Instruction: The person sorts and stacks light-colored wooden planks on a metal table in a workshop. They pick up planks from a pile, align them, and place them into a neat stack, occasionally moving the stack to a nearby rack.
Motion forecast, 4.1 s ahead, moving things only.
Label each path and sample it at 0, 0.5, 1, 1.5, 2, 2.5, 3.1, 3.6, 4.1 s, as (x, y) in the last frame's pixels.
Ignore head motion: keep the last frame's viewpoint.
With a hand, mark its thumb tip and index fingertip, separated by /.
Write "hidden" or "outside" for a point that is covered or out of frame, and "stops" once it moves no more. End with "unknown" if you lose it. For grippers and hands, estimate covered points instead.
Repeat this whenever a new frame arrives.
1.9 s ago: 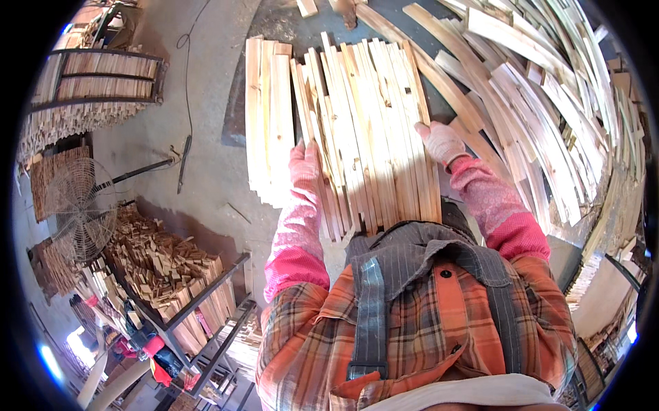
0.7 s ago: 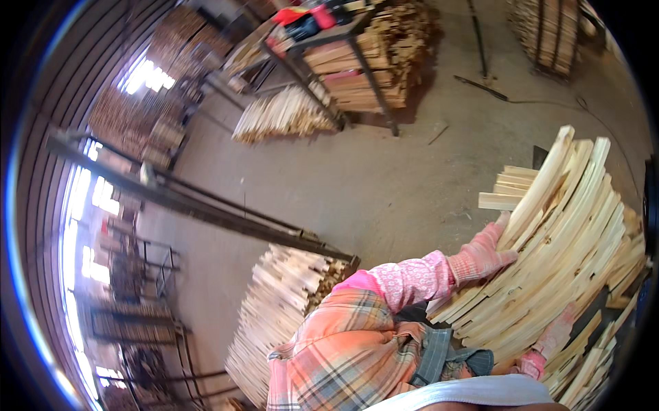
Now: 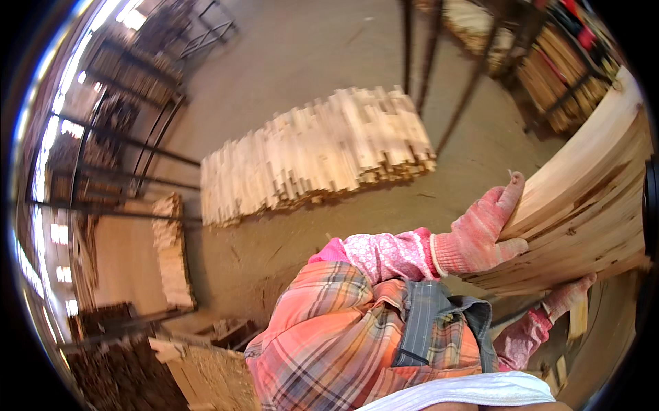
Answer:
bundle of light wooden planks: (577, 206) (304, 127) (257, 107) (268, 144) (298, 142) (303, 146) (229, 178) hidden hidden
left hand: (518, 249)/(515, 173) (278, 175)/(257, 145) (231, 139)/(218, 136) (242, 159)/(231, 155) (278, 147)/(277, 152) (280, 144)/(274, 148) (231, 209)/(229, 208) (388, 218)/(384, 217) (478, 226)/(477, 222)
right hand: (586, 276)/(587, 270) (420, 141)/(420, 142) (317, 102)/(325, 109) (304, 131)/(316, 146) (327, 131)/(336, 134) (331, 141)/(337, 146) (322, 242)/(328, 245) (418, 342)/(423, 343) (452, 382)/(457, 397)

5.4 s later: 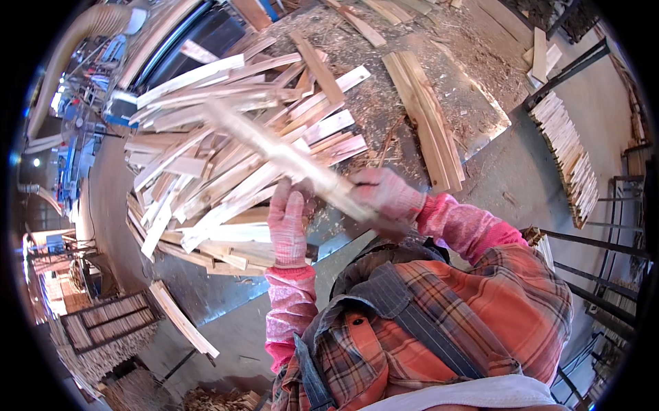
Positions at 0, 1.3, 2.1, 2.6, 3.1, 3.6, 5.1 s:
pale plank with brown edge: (293, 162) (428, 71) hidden hidden hidden hidden hidden
narrow light wooden plank: (249, 236) (249, 236) (269, 211) (289, 246) (292, 289) (292, 298) (303, 319)
yellowish wooden plank: hidden hidden hidden hidden (287, 187) (308, 192) (325, 74)
left hand: (296, 198)/(292, 183) (357, 253)/(350, 251) (357, 271)/(351, 267) (300, 259)/(302, 252) (285, 300)/(286, 289) (282, 306)/(284, 295) (295, 325)/(297, 316)
right hand: (358, 198)/(350, 191) (427, 97)/(430, 90) (332, 207)/(311, 187) (348, 260)/(333, 245) (343, 179)/(329, 159) (328, 194)/(330, 198) (286, 221)/(275, 197)

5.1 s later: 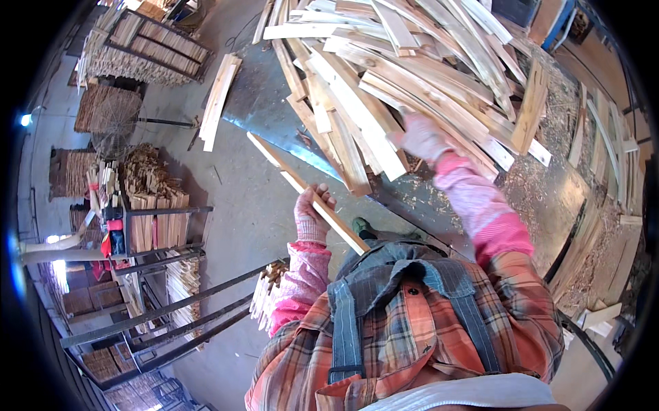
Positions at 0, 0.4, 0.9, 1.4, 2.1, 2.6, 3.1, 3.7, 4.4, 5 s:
narrow light wooden plank: (307, 191) (308, 188) (300, 167) (281, 170) (277, 132) (287, 113) (287, 113) (287, 113) (288, 113) (285, 103)
light wooden plank: (360, 98) (359, 104) (299, 149) (278, 165) (278, 128) (287, 114) (287, 114) (287, 114) (288, 112) (286, 102)
whitish wooden plank: (360, 115) (360, 115) (360, 115) (361, 104) (319, 106) (277, 89) (237, 81) (233, 80) (222, 91) (222, 91)
tan knotty wooden plank: hidden hidden hidden hidden (293, 68) (293, 68) (285, 61) (290, 68) (288, 90) (286, 100)
left hand: (307, 189)/(314, 185) (306, 187)/(314, 182) (293, 164)/(309, 159) (270, 164)/(287, 159) (272, 130)/(275, 129) (270, 106)/(274, 105) (235, 106)/(233, 106) (227, 107)/(222, 95) (268, 142)/(274, 147) (281, 119)/(277, 116)
right hand: (407, 130)/(419, 109) (403, 124)/(398, 115) (343, 190)/(345, 184) (387, 152)/(402, 126) (321, 137)/(326, 140) (258, 139)/(272, 135) (293, 102)/(306, 91) (290, 88)/(299, 88) (285, 118)/(292, 119) (282, 133)/(290, 140)

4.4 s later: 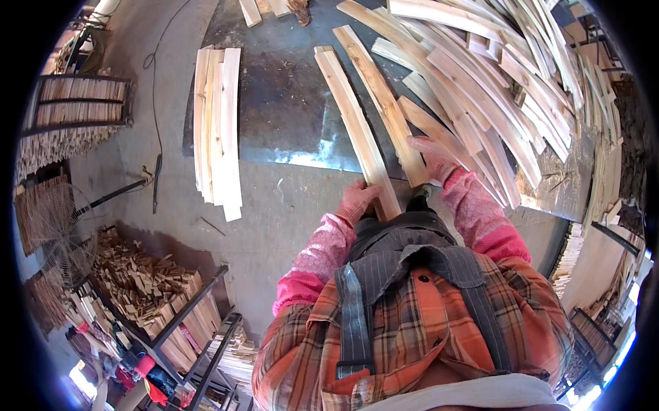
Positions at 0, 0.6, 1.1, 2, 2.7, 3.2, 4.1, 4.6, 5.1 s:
narrow light wooden plank: (357, 132) (352, 119) (342, 121) (355, 123) hidden hidden hidden hidden hidden
light wooden plank: (361, 132) (359, 118) (350, 121) (362, 123) hidden hidden hidden hidden hidden
tan knotty wooden plank: (385, 103) (374, 117) (360, 122) (373, 125) (375, 129) (375, 129) hidden hidden hidden
pale pinkish wooden plank: hidden hidden (462, 104) (439, 110) (291, 129) (234, 117) (235, 129) stops
light tan wooden plank: hidden hidden hidden hidden (411, 71) (411, 83) (376, 116) (370, 118) (370, 119)
long cream wooden plank: hidden hidden hidden hidden hidden hidden (428, 70) (415, 82) (404, 87)
left hand: (379, 187)/(377, 187) (381, 148)/(364, 143) (369, 153)/(352, 143) (375, 149)/(346, 134) (302, 143)/(296, 139) (240, 149)/(233, 143) (383, 119)/(380, 118) (376, 136)/(360, 121) (376, 123)/(364, 111)
right hand: (408, 148)/(403, 145) (395, 168)/(398, 171) (497, 155)/(504, 139) (462, 145)/(458, 141) (440, 125)/(444, 98) (444, 130)/(438, 124) (443, 142)/(451, 126) (451, 142)/(446, 133) (437, 157)/(430, 153)

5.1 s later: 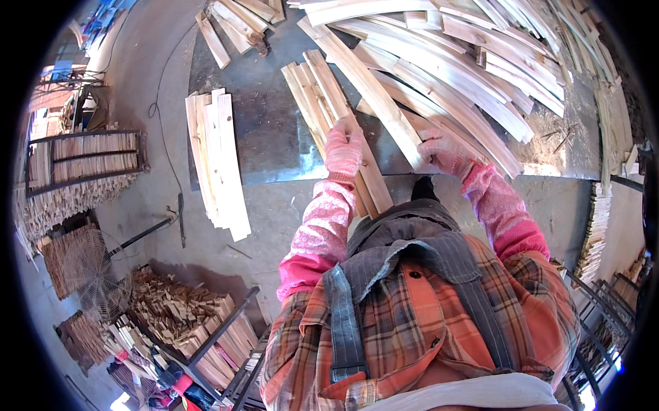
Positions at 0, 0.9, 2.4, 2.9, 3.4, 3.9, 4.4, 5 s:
long cream wooden plank: (371, 90) (351, 113) hidden hidden hidden hidden hidden hidden
light knotty wooden plank: hidden (455, 101) (359, 131) (352, 133) (352, 133) (352, 133) hidden hidden
wide tan wooden plank: hidden hidden (438, 94) (430, 98) (431, 118) (405, 115) (306, 140) (301, 121)
left hand: (356, 131)/(344, 122) (370, 123)/(322, 111) (355, 133)/(309, 125) (351, 135)/(304, 125) (352, 134)/(305, 124) (365, 126)/(347, 114) (310, 173)/(309, 165) (273, 173)/(252, 153)
right hand: (420, 152)/(412, 149) (401, 178)/(400, 170) (374, 162)/(370, 169) (427, 101)/(431, 84) (422, 91)/(415, 89) (407, 108)/(400, 91) (362, 92)/(350, 59) (350, 140)/(351, 139)

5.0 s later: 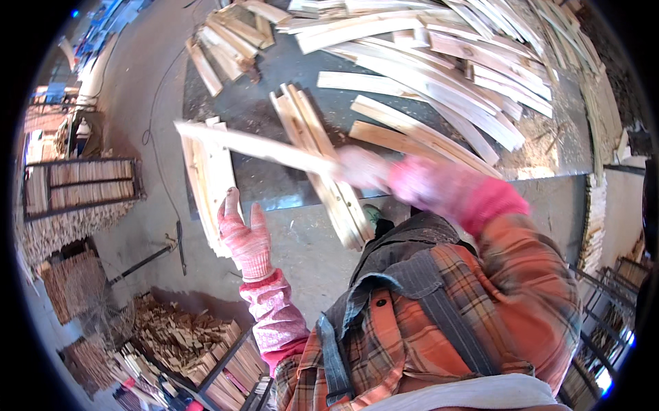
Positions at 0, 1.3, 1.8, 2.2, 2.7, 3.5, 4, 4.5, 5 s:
cream wooden plank: (424, 134) (339, 159) (340, 163) (336, 165) hidden hidden hidden hidden hidden
tan plank with round knots: (412, 147) (421, 144) (396, 160) (375, 154) (333, 158) hidden hidden hidden hidden
wide light wooden plank: (360, 29) (360, 29) (360, 29) (360, 29) (360, 29) (321, 107) (265, 155) (234, 185) (224, 183)
pale plank with dark knot: hidden hidden hidden hidden (496, 52) (496, 52) (406, 28) (356, 64) (376, 68)
left hand: (259, 209)/(237, 192) (342, 163)/(306, 146) (342, 164)/(308, 148) (344, 164)/(311, 149) (343, 167)/(304, 151) (301, 163)/(330, 154) (307, 221)/(265, 212) (260, 225)/(256, 224) (234, 221)/(227, 223)
right hand: (331, 170)/(333, 167) (433, 160)/(431, 143) (437, 166)/(441, 153) (404, 213)/(413, 183) (363, 132)/(363, 130) (321, 158)/(316, 157) (366, 36)/(367, 34) (360, 98)/(350, 97) (398, 118)/(387, 126)

